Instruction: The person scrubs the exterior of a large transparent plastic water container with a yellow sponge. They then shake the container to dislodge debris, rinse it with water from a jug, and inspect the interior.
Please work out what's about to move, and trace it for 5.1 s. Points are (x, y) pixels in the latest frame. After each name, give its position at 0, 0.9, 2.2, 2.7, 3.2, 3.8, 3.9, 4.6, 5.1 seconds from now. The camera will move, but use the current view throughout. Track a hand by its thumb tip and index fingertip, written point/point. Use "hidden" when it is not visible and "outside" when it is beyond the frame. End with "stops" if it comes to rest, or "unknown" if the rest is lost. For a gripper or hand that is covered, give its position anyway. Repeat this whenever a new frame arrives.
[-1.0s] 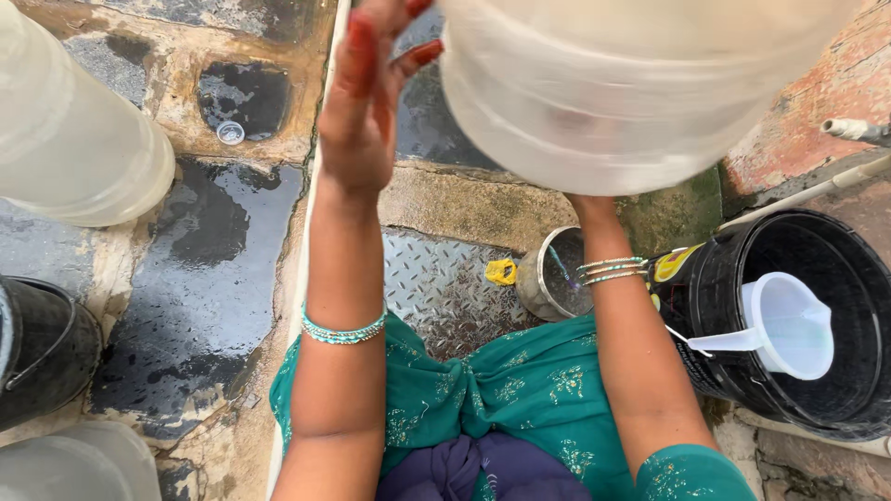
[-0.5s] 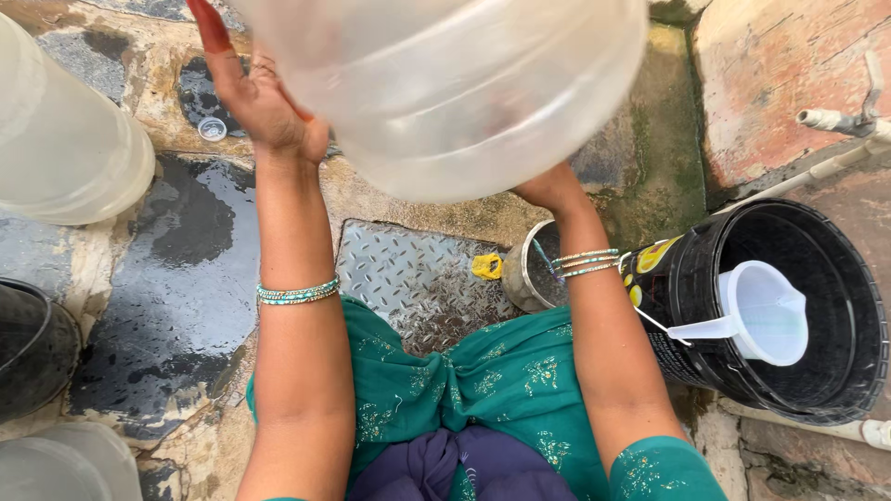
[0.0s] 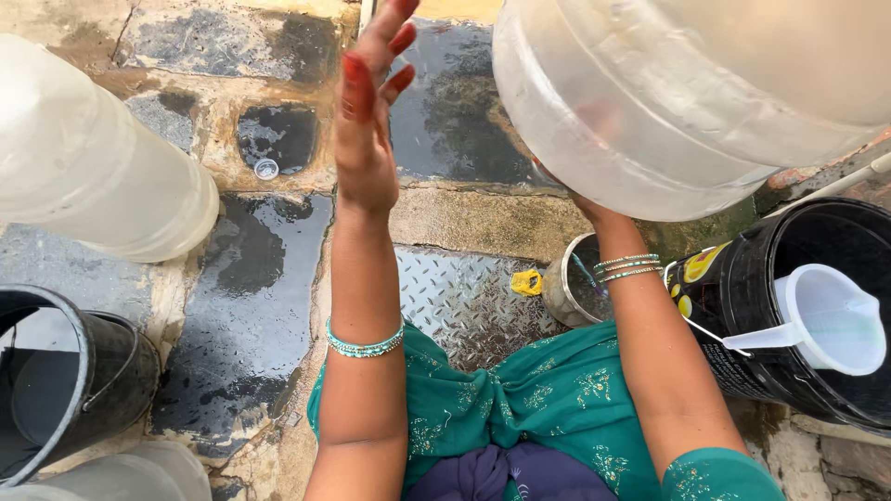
large transparent plastic water container: (689, 84) (718, 58) (386, 58) (665, 73) (584, 47) (623, 41) (604, 22) outside outside
left hand: (339, 81)/(392, 19) (342, 61)/(400, 20) (245, 73)/(310, 15) (297, 60)/outside (347, 84)/(393, 47) (486, 128)/(513, 129) (487, 130)/(514, 129) (465, 137)/(493, 128) (463, 125)/(488, 117)
right hand: (537, 159)/(562, 113) (542, 149)/(565, 107) (512, 164)/(536, 128) (559, 145)/(572, 117) (526, 122)/(544, 96) (515, 138)/(536, 120) (522, 134)/(542, 118) (509, 111)/(517, 101) (492, 99)/(506, 85)

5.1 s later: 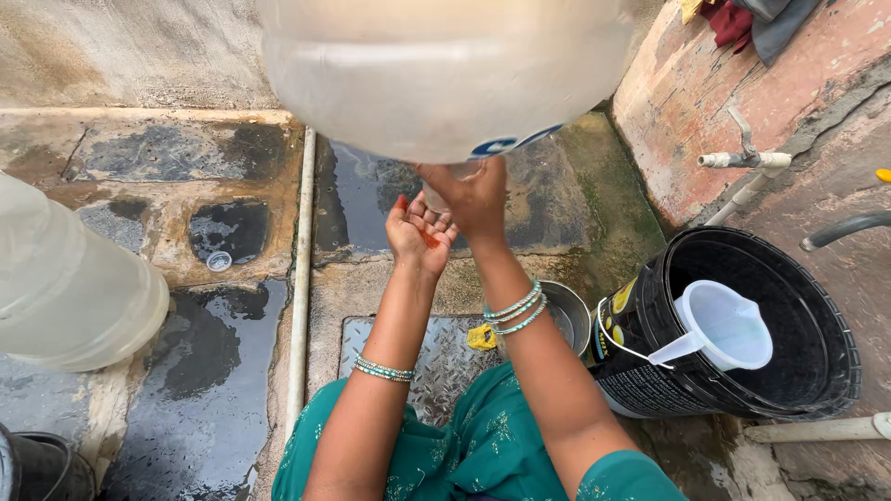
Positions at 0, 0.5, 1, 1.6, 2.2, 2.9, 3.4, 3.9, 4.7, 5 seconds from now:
large transparent plastic water container: (445, 63) (418, 87) (283, 140) (589, 116) (388, 118) (358, 156) (560, 135) (299, 153) (552, 100) (527, 108)
left hand: (401, 201)/(421, 192) (383, 198)/(402, 188) (211, 177)/(254, 150) (259, 139)/(292, 104) (249, 150)/(291, 117) (209, 167)/(237, 152) (254, 162)/(344, 122) (220, 187)/(252, 140) (419, 200)/(441, 185) (433, 202)/(455, 192)
right hand: (416, 176)/(426, 165) (399, 199)/(413, 180) (438, 222)/(448, 196) (469, 200)/(480, 177) (454, 218)/(482, 177) (452, 248)/(455, 219) (458, 226)/(466, 201) (454, 236)/(461, 208) (455, 192)/(469, 172) (453, 199)/(465, 179)

